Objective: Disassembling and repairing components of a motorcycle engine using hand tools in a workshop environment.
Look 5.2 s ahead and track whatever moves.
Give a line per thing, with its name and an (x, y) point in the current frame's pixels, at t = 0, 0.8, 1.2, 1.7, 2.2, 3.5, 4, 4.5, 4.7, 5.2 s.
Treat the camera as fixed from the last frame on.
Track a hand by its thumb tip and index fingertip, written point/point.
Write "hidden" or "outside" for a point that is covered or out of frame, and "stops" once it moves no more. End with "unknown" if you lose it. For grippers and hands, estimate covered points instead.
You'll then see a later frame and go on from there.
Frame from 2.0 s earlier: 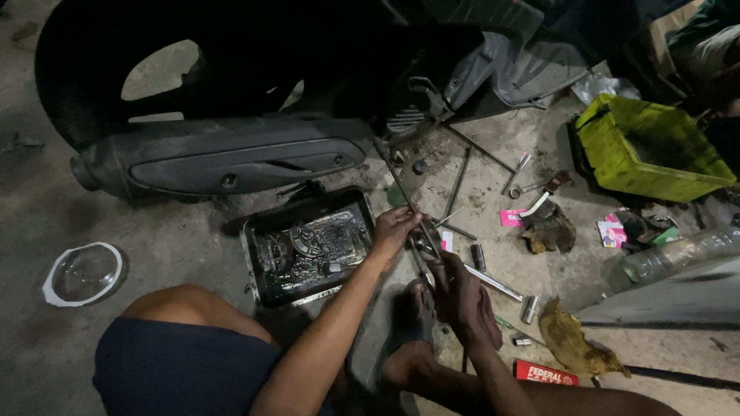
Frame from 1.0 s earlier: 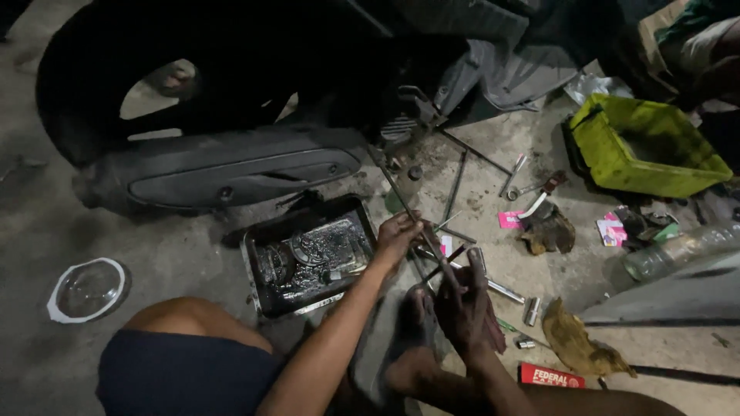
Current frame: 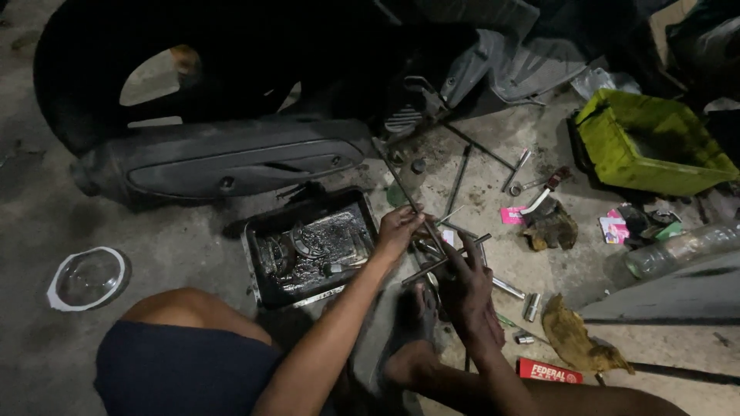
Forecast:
right hand: (433, 263)/(441, 244) (433, 264)/(431, 261) (438, 256)/(429, 259) (435, 271)/(437, 235) (428, 268)/(430, 238) (426, 275)/(434, 239) (420, 274)/(431, 238) (432, 269)/(433, 246) (428, 265)/(428, 250) (435, 266)/(434, 261)

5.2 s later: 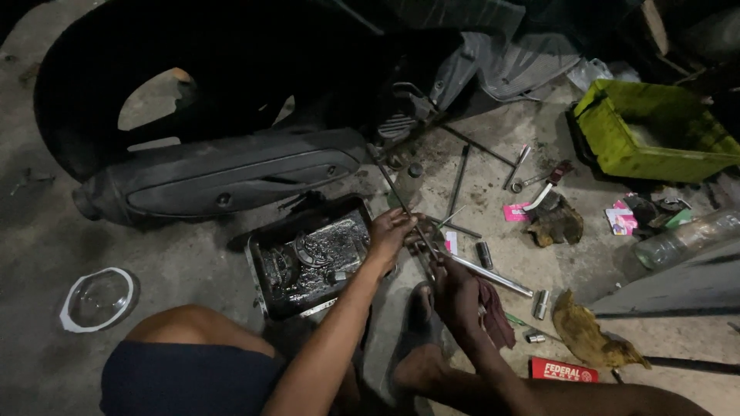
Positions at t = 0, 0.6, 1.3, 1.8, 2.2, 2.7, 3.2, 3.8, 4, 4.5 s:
long T-handle socket wrench: (406, 210) (406, 212) (411, 208) (418, 213) (425, 209) (423, 196) (431, 204) (405, 201) (404, 206) (404, 208)
left hand: (416, 217)/(410, 207) (414, 218)/(407, 209) (187, 228)/(206, 218) (184, 234)/(206, 229) (193, 229)/(216, 226) (353, 201)/(353, 204) (424, 166)/(406, 163) (396, 208)/(403, 227) (412, 216)/(416, 218) (414, 217)/(417, 218)
right hand: (435, 270)/(434, 265) (432, 265)/(437, 260) (440, 258)/(441, 260) (450, 244)/(447, 264) (455, 232)/(451, 249) (447, 249)/(440, 238) (443, 240)/(438, 225) (439, 223)/(434, 240) (441, 218)/(428, 241) (442, 264)/(440, 240)

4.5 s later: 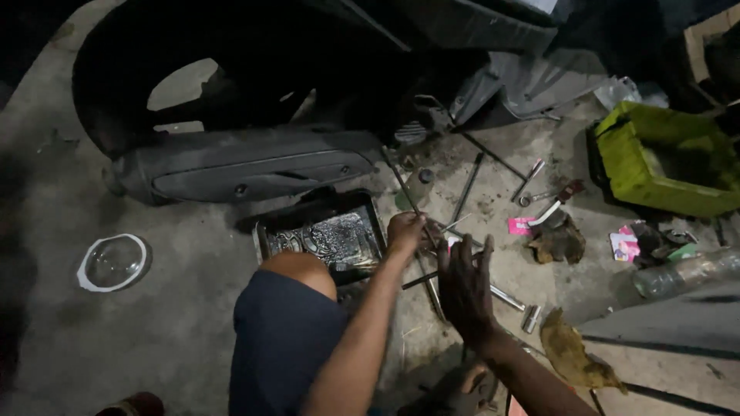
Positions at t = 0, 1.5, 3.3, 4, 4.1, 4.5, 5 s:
left hand: (423, 220)/(426, 221) (178, 186)/(203, 186) (276, 253)/(277, 230) (437, 238)/(431, 235) (437, 234)/(432, 234) (433, 239)/(435, 240) (429, 238)/(427, 237)
right hand: (443, 273)/(445, 249) (420, 271)/(431, 271) (460, 241)/(428, 254) (457, 239)/(430, 253) (458, 240)/(437, 257) (455, 283)/(459, 256) (423, 285)/(440, 252)

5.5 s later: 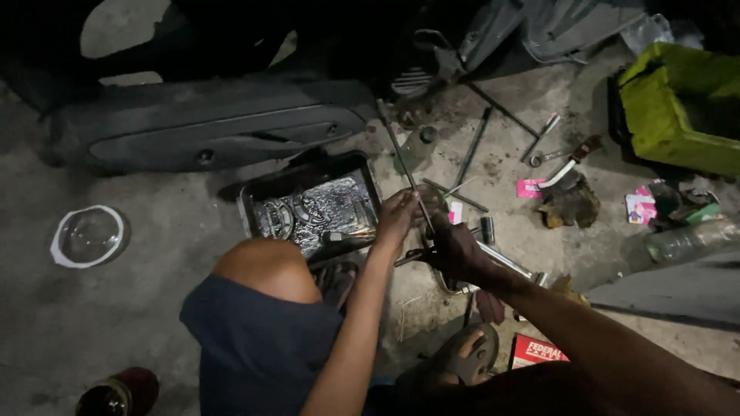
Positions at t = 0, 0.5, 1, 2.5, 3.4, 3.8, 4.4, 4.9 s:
left hand: (421, 194)/(423, 191) (420, 194)/(423, 189) (425, 198)/(427, 191) (421, 204)/(427, 198) (433, 236)/(429, 230) (418, 217)/(425, 247) (415, 220)/(426, 243) (413, 215)/(425, 242)
right hand: (413, 260)/(430, 238) (424, 260)/(439, 244) (432, 253)/(442, 240) (445, 251)/(438, 249) (469, 194)/(473, 211) (455, 208)/(473, 183) (451, 237)/(453, 230) (448, 238)/(466, 245)

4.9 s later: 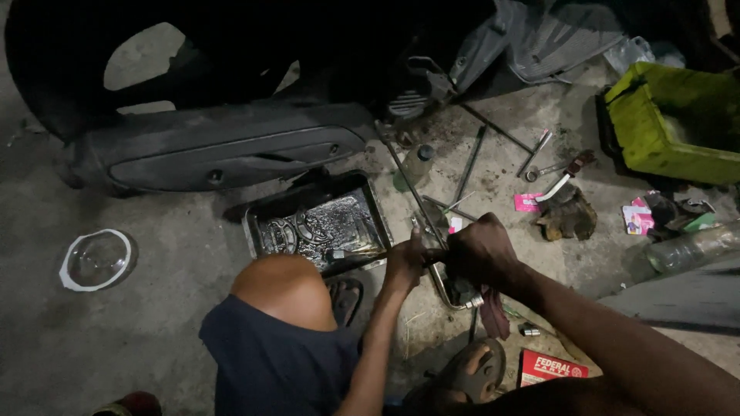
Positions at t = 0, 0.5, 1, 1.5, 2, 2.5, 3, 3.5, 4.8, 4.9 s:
long T-handle socket wrench: (415, 194) (417, 188) (419, 191) (418, 189) (422, 186) (411, 177) (414, 183) (414, 185) (411, 180) (415, 176)
left hand: (414, 230)/(428, 257) (419, 223)/(429, 249) (440, 218)/(438, 209) (443, 218)/(436, 208) (443, 215)/(435, 207) (433, 217)/(439, 207) (441, 213)/(436, 205) (432, 212)/(431, 207) (422, 199)/(423, 221) (430, 201)/(435, 216)
right hand: (448, 251)/(466, 257) (447, 252)/(468, 253) (451, 262)/(462, 252) (447, 253)/(456, 246) (454, 250)/(458, 242) (447, 255)/(447, 245) (447, 264)/(457, 250) (450, 253)/(461, 249) (438, 233)/(444, 247) (438, 231)/(443, 251)

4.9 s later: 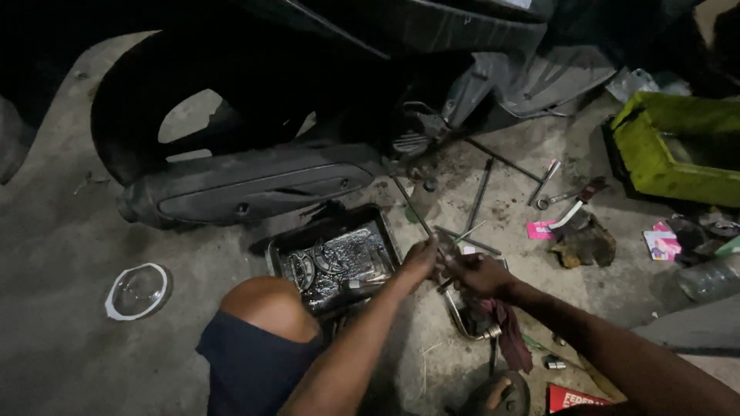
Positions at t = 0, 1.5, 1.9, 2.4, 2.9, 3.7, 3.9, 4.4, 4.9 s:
left hand: (435, 240)/(442, 255) (430, 236)/(437, 247) (432, 290)/(430, 305) (424, 281)/(406, 287) (56, 205)/(69, 199) (96, 203)/(130, 197) (98, 217)/(136, 211) (211, 133)/(235, 131) (410, 241)/(407, 250)
right hand: (443, 269)/(450, 288) (450, 280)/(460, 274) (446, 287)/(452, 261) (450, 286)/(465, 286) (439, 273)/(445, 255) (439, 277)/(440, 258) (446, 262)/(441, 243) (448, 248)/(440, 251) (455, 235)/(446, 247)

